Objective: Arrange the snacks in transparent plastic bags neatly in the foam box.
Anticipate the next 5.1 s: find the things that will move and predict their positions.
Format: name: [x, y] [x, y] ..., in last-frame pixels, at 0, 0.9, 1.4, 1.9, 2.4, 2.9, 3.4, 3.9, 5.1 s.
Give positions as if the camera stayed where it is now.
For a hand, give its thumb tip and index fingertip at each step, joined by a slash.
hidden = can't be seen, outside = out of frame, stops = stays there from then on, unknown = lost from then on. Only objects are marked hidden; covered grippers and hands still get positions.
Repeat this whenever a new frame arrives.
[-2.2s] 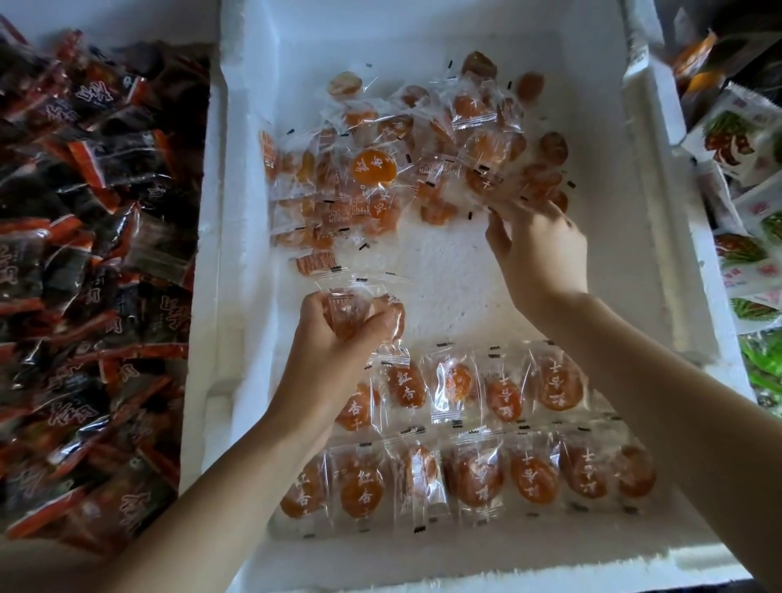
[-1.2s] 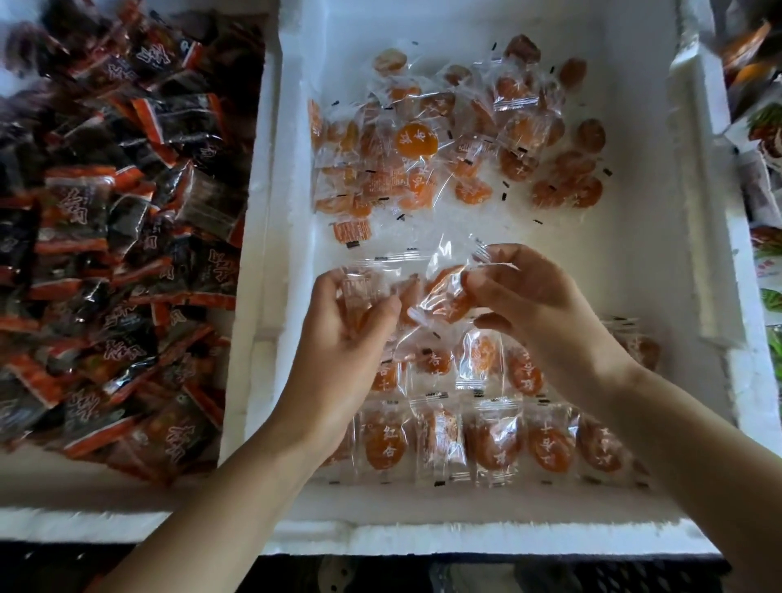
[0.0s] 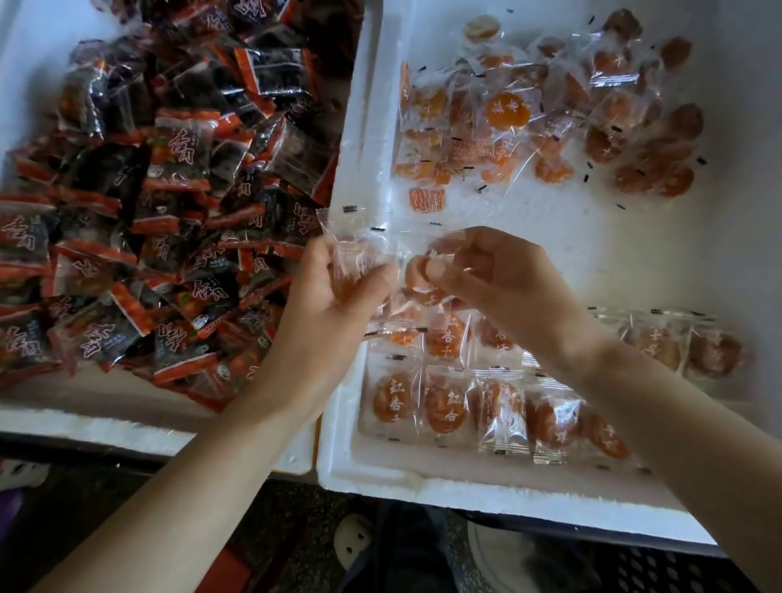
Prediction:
bunch of clear-wrapped apricot snacks: [354, 263] [418, 318] [406, 313] [436, 318] [500, 321] [500, 337] hidden hidden hidden
clear-wrapped dried apricot: [422, 276] [473, 340] [473, 340] hidden hidden hidden hidden hidden hidden
small clear-wrapped dried apricot: [445, 245] [445, 246] [445, 246] [445, 246] [445, 246] [445, 246] [434, 242] [414, 207] hidden
bright orange apricot in clear wrapper: [507, 111] [507, 111] [507, 111] [507, 111] [507, 111] [507, 111] [503, 113] [483, 203] [483, 203]
clear-wrapped dried apricot: hidden hidden hidden hidden hidden hidden hidden [529, 139] [391, 247]
left hand: [411, 262]/[386, 236] [454, 333]/[445, 303] [445, 305]/[438, 298] [460, 328]/[462, 304] [523, 333]/[522, 265] [518, 317]/[520, 260] [452, 255]/[448, 231] [429, 205]/[439, 214] [414, 223]/[413, 239]
right hand: [428, 264]/[426, 247] [461, 264]/[439, 264] [516, 273]/[505, 269] [511, 264]/[494, 261] [584, 283]/[563, 275] [549, 313]/[531, 280] [514, 158]/[520, 83] [550, 123]/[539, 118] [495, 174]/[486, 167]

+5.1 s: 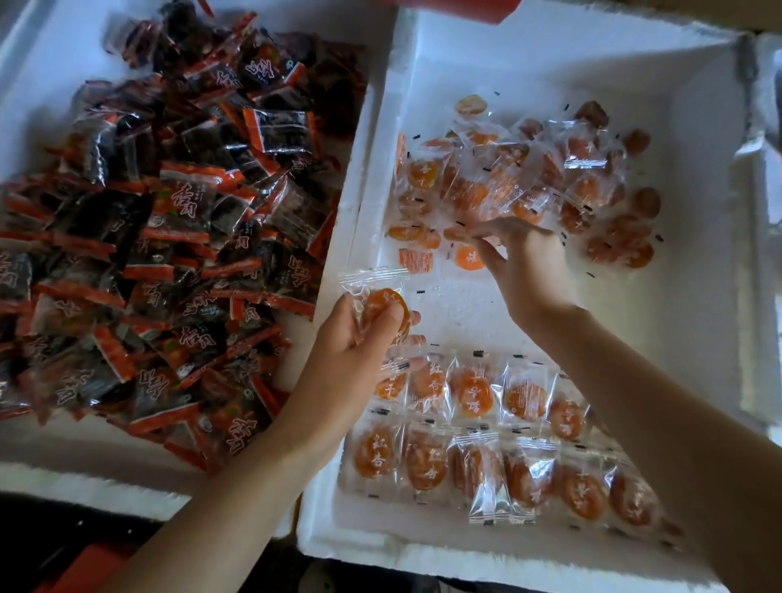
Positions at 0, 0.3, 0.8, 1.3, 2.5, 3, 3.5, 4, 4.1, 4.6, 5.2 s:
clear-wrapped dried apricot: [384, 312] [423, 316] [532, 328] [539, 318] [621, 416] [556, 358] [505, 366] [606, 432] [616, 435] [630, 443] [682, 509]
clear-wrapped dried apricot: [462, 232] [510, 266] [559, 330] [573, 326] [653, 434] [654, 368] [551, 404] [618, 414] [635, 416] stops
left hand: [407, 293]/[403, 303] [438, 301]/[439, 312] [608, 318]/[557, 333] [595, 346]/[568, 334] [729, 466]/[647, 431] [632, 386]/[586, 370] [572, 390]/[534, 367] [687, 461]/[650, 445] [687, 465]/[668, 459] [695, 459]/[662, 449] [685, 450]/[704, 487]
right hand: [480, 240]/[472, 233] [542, 256]/[540, 254] [595, 363]/[591, 336] [651, 310]/[659, 280] [706, 433]/[687, 426] [703, 358]/[707, 359] [579, 378]/[571, 348] [684, 430]/[697, 410] [719, 433]/[741, 415] [710, 523]/[691, 480] [712, 517]/[682, 465]

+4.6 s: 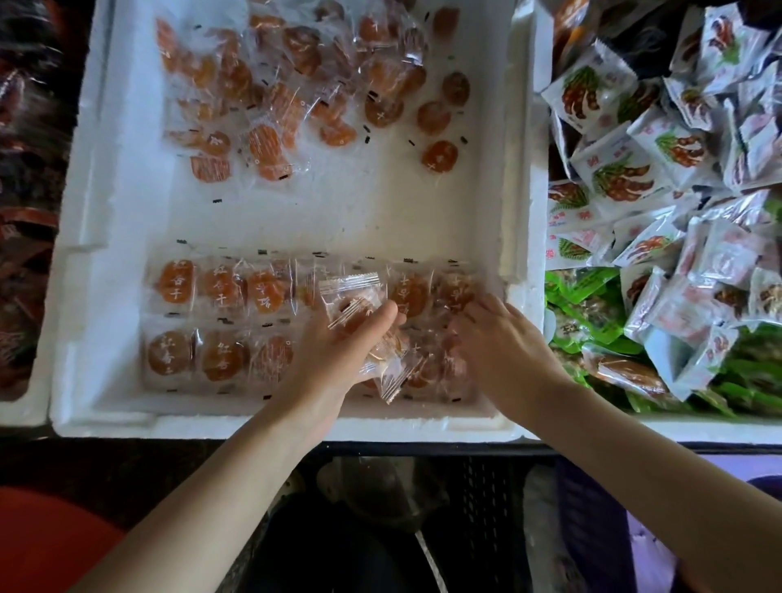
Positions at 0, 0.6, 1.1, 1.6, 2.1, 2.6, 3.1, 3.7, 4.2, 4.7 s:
clear-wrapped dried apricot: [356, 308] [385, 355] [335, 329] hidden hidden hidden hidden hidden hidden hidden
left hand: [398, 312]/[397, 313] [383, 304]/[415, 337] [354, 319]/[355, 316] [370, 340]/[375, 336] [372, 357]/[367, 352] [287, 327]/[285, 318] [313, 319]/[328, 312] [346, 337]/[352, 324] [336, 312]/[334, 283] [301, 200]/[288, 132]
right hand: [480, 378]/[464, 345] [423, 361]/[405, 322] [414, 341]/[411, 318] [375, 378]/[371, 317] [374, 373]/[372, 289] [372, 337]/[373, 327] [377, 334]/[370, 320] [406, 332]/[381, 328] [398, 301]/[387, 267] [406, 188]/[432, 140]

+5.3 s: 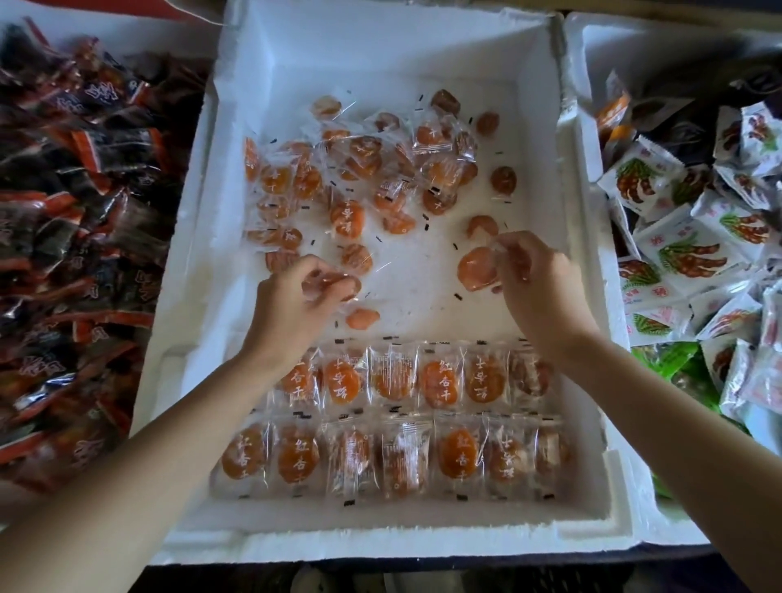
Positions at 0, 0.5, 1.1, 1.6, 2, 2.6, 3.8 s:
clear-wrapped dried apricot: [478, 268] [394, 331] [348, 336] [357, 331] [274, 333] [218, 319] [118, 325]
clear-wrapped dried apricot: [481, 229] [481, 229] [464, 245] [401, 295] [317, 310] [256, 310] [168, 309]
small clear-wrapped dried apricot: hidden hidden hidden hidden hidden [331, 317] [355, 316]
left hand: [356, 285]/[348, 282] [403, 330]/[394, 319] [363, 337]/[349, 315] [348, 318]/[353, 313] [335, 321]/[332, 308] [276, 324]/[255, 293] [185, 332]/[168, 283]
right hand: [504, 247]/[491, 236] [401, 289]/[401, 303] [452, 263]/[467, 231] [387, 298]/[401, 286] [345, 338]/[337, 305] [347, 262]/[369, 232] [345, 327]/[367, 272]

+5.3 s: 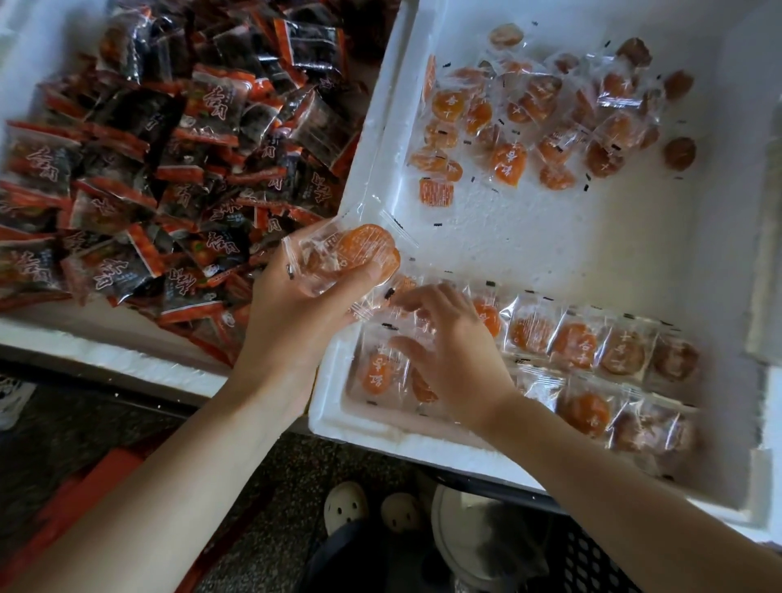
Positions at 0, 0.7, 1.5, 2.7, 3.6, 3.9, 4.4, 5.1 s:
clear-wrapped dried apricot: [320, 259] [355, 296] [378, 308] [443, 300] [443, 304] [437, 303] [437, 303] hidden
clear-wrapped dried apricot: [365, 249] [493, 273] [482, 322] stops
bright orange apricot in clear wrapper: [508, 163] [508, 163] [508, 163] [508, 163] [508, 163] [508, 163] [512, 184] [533, 211]
clear-wrapped dried apricot: hidden hidden hidden hidden hidden hidden [602, 159] [559, 229]
left hand: [394, 275]/[351, 228] [410, 329]/[387, 273] [438, 344]/[415, 293] [466, 313]/[449, 258] [467, 315]/[470, 259] [516, 215]/[523, 175] [512, 212]/[522, 159] [551, 183]/[535, 201]
right hand: [390, 334]/[391, 296] [510, 278]/[507, 276] [474, 313]/[465, 285] [487, 259]/[478, 238] [493, 313]/[489, 280] [567, 205]/[592, 149] [600, 171]/[609, 121] [566, 215]/[575, 198]

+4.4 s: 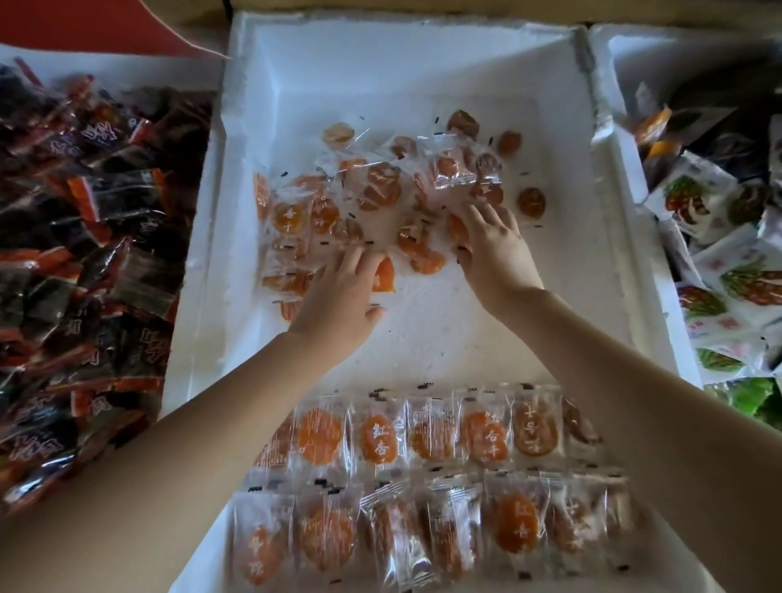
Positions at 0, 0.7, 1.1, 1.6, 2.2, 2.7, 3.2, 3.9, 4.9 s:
bright orange apricot in clear wrapper: [380, 274] [380, 321] [361, 343] [336, 357] [347, 356] [307, 363] [315, 373] [361, 448] [342, 475]
clear-wrapped dried apricot: [459, 229] [416, 330] [378, 343] [349, 354] [358, 356] [316, 363] [324, 372] [397, 441] hidden
small clear-wrapped dried apricot: [426, 260] [426, 260] [426, 260] [426, 260] [426, 260] [415, 282] [436, 399] hidden hidden
left hand: [388, 301]/[382, 247] [386, 291]/[382, 308] [398, 336]/[387, 311] [363, 336]/[352, 325] [399, 340]/[370, 329] [354, 339]/[319, 340] [354, 352]/[327, 343] [441, 464]/[392, 418] [341, 479]/[347, 453]
right hand: [461, 240]/[453, 193] [421, 312]/[421, 296] [421, 275]/[430, 238] [427, 304]/[438, 278] [419, 325]/[390, 310] [409, 291]/[401, 257] [432, 373]/[421, 361] [406, 430]/[404, 400] [409, 493]/[381, 448]

